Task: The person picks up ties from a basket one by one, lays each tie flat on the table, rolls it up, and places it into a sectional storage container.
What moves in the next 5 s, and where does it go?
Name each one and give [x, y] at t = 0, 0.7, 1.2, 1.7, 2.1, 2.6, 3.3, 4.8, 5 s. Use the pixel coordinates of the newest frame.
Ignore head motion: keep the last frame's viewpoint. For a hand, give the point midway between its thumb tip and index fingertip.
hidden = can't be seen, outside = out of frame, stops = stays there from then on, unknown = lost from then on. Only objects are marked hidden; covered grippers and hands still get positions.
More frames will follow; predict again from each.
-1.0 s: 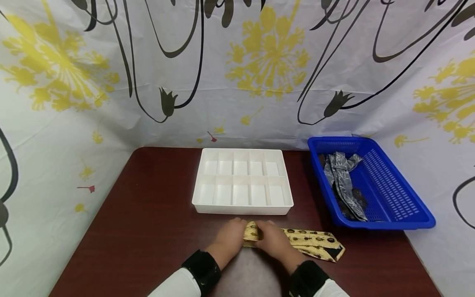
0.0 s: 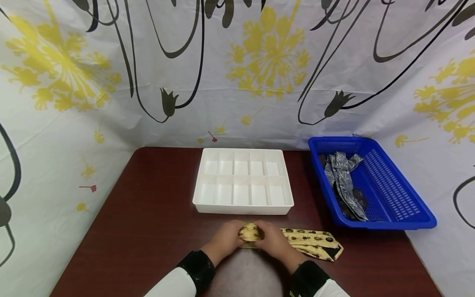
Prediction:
yellow patterned tie: [291, 238] [251, 233] [253, 234] [254, 233] [252, 233] [255, 234] stops

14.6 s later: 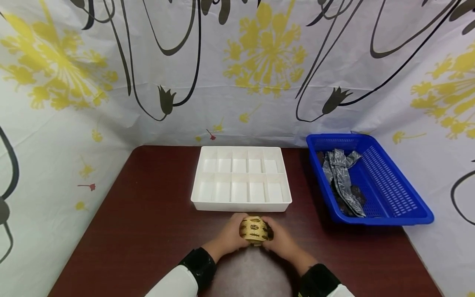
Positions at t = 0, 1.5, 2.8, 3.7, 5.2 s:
yellow patterned tie: [255, 230] [256, 231] [253, 246] [207, 187] [212, 188]
left hand: [252, 232] [256, 234] [262, 238] [211, 181] [210, 182]
right hand: [264, 233] [267, 234] [252, 235] [282, 194] [281, 196]

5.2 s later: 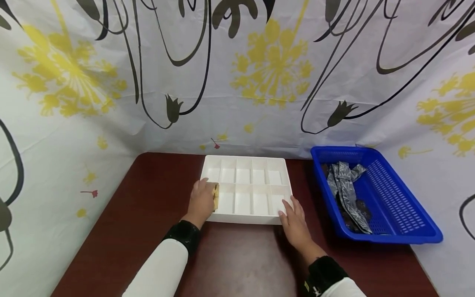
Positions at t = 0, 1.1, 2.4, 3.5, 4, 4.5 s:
yellow patterned tie: [215, 197] [204, 192] [208, 200] stops
left hand: [213, 192] [217, 193] [268, 195] [336, 226] [344, 233] [346, 234]
right hand: [285, 208] [285, 207] [374, 195] unknown

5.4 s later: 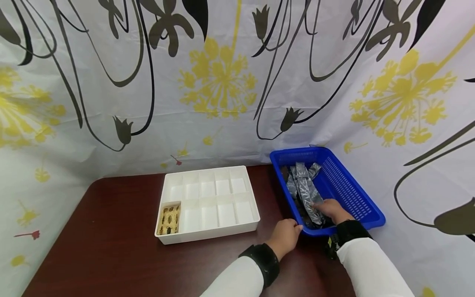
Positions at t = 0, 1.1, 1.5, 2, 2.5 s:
grey floral tie: [306, 189] [322, 146] [320, 116] [308, 92] [308, 114]
left hand: [304, 231] [303, 231] [296, 200] [306, 204] [226, 175]
right hand: [321, 207] [347, 129] [357, 83] unknown

